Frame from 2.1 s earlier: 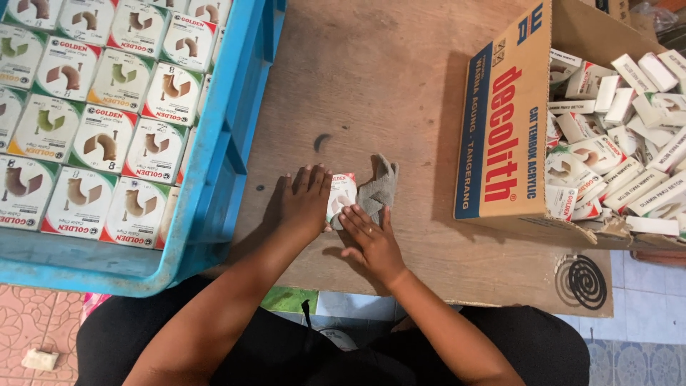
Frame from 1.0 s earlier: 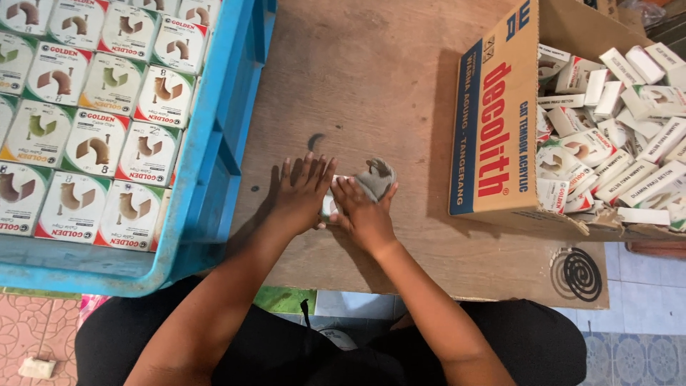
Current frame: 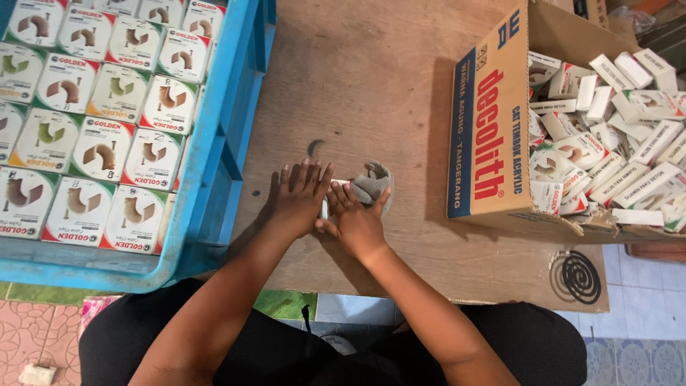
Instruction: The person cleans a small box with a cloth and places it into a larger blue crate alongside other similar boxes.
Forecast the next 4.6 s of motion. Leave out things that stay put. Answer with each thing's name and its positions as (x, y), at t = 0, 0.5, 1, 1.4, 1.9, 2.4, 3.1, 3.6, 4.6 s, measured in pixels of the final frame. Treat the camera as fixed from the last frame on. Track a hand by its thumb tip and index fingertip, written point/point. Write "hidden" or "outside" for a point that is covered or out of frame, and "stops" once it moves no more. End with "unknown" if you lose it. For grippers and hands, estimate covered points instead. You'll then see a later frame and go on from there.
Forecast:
right hand: (317, 220)/(327, 192) (312, 227)/(325, 195) (314, 224)/(328, 192) (323, 236)/(334, 199) (323, 244)/(341, 203) (318, 242)/(339, 202) (324, 244)/(333, 206) (322, 231)/(329, 195) (326, 260)/(339, 217)

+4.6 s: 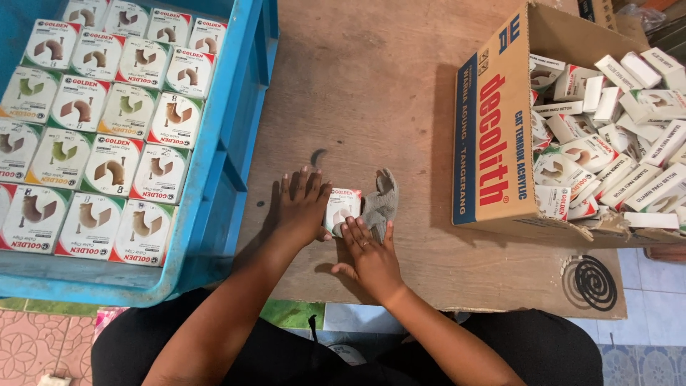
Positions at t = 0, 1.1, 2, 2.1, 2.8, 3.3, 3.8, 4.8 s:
grey cloth glove: (381, 206) (372, 198) (382, 194) (378, 201) (377, 206) (373, 203) (372, 204) (377, 191)
right hand: (330, 269)/(343, 226) (316, 249)/(325, 206) (321, 236)/(340, 199) (319, 258)/(337, 216) (332, 265)/(340, 225) (323, 248)/(328, 212) (322, 262)/(330, 222) (331, 211)/(337, 186)

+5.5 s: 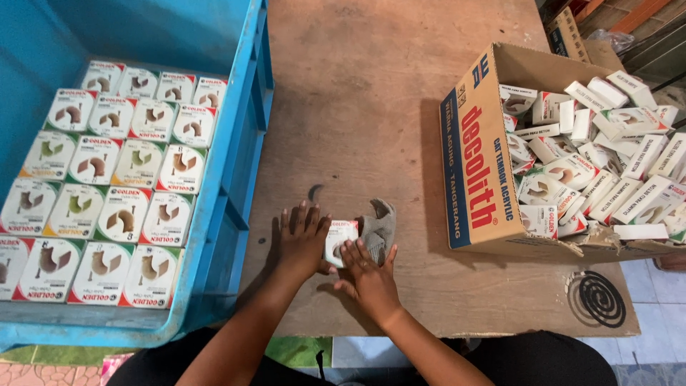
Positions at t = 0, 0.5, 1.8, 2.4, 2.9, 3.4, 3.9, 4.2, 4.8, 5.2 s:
small white Golden cable clip box: (341, 243) (338, 240) (335, 240) (336, 241) (337, 242) (341, 242) (339, 240) (341, 233) (343, 236) (332, 231)
grey cloth glove: (377, 231) (371, 223) (366, 224) (362, 231) (365, 231) (376, 224) stops
left hand: (337, 269)/(329, 215) (331, 265)/(327, 213) (334, 272)/(324, 210) (332, 272)/(334, 215) (332, 275)/(334, 217) (334, 273)/(333, 216) (331, 271)/(333, 219) (334, 237)/(341, 210) (338, 242)/(340, 222) (334, 245)/(337, 236)
right hand: (331, 283)/(341, 247) (318, 260)/(329, 228) (320, 254)/(329, 221) (327, 298)/(330, 256) (340, 287)/(338, 260) (353, 241)/(353, 221) (339, 274)/(345, 217) (343, 255)/(351, 206) (350, 238)/(350, 223) (345, 245)/(345, 234)

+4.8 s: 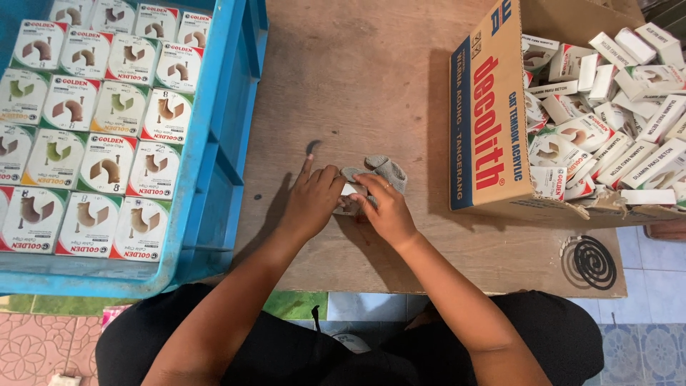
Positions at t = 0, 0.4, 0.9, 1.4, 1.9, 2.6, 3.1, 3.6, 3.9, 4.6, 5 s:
small white Golden cable clip box: (343, 196) (332, 190) (329, 202) stops
grey cloth glove: (377, 180) (377, 180) (377, 180) (375, 180) (366, 191) (366, 198) (364, 190) (366, 189) (363, 194) stops
left hand: (337, 202)/(340, 181) (333, 205)/(336, 195) (336, 231)/(334, 192) (331, 231)/(328, 185) (324, 234)/(324, 181) (322, 232)/(313, 169) (321, 231)/(314, 171) (324, 233)/(311, 171) (325, 234)/(313, 171) (316, 225)/(308, 172) (321, 231)/(310, 173)
right hand: (351, 198)/(350, 182) (345, 205)/(345, 194) (335, 228)/(334, 204) (360, 183)/(354, 175) (343, 229)/(333, 213) (327, 236)/(327, 211) (313, 223)/(316, 191) (318, 218)/(321, 187) (327, 248)/(323, 221) (305, 231)/(314, 193) (310, 245)/(326, 203)

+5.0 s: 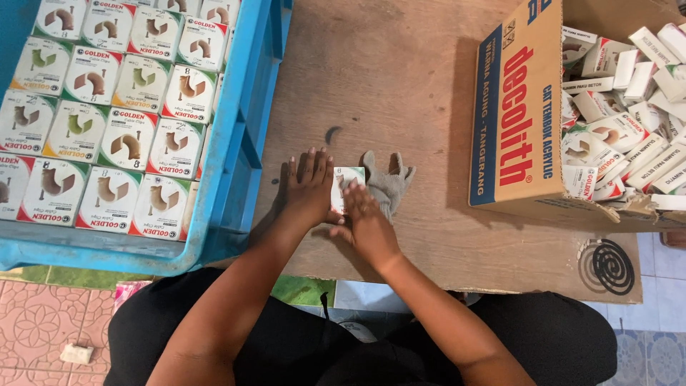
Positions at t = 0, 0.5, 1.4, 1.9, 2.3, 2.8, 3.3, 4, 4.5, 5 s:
grey cloth glove: (386, 188) (383, 184) (384, 189) (385, 182) (385, 190) (386, 184) (385, 179) (383, 175) (394, 169) (394, 169)
left hand: (338, 218)/(329, 159) (333, 215)/(322, 159) (339, 221)/(337, 162) (343, 219)/(336, 163) (345, 219)/(338, 163) (338, 216)/(330, 157) (338, 221)/(324, 153) (339, 213)/(329, 152) (341, 221)/(343, 164) (340, 219)/(343, 170)
right hand: (326, 231)/(344, 190) (322, 219)/(330, 186) (332, 250)/(340, 212) (332, 203)/(343, 172) (339, 243)/(343, 213) (331, 220)/(338, 188) (325, 203)/(332, 174) (328, 202)/(330, 171) (346, 222)/(347, 166) (356, 225)/(353, 175)

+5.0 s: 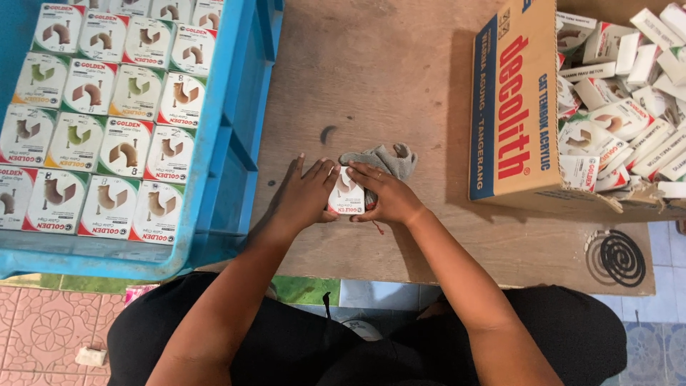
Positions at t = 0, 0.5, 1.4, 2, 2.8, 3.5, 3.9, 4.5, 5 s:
small white Golden cable clip box: (346, 191) (348, 190) (349, 189) (351, 182) (378, 182) (359, 91) (388, 36) outside outside
left hand: (336, 219)/(338, 169) (336, 213)/(339, 170) (340, 217)/(345, 174) (341, 211)/(346, 163) (367, 221)/(368, 158) (351, 137)/(350, 50) (370, 111)/outside outside outside
right hand: (352, 224)/(347, 174) (357, 219)/(349, 169) (347, 224)/(346, 170) (353, 210)/(347, 163) (392, 219)/(378, 165) (375, 139)/(354, 61) (404, 97)/outside outside outside

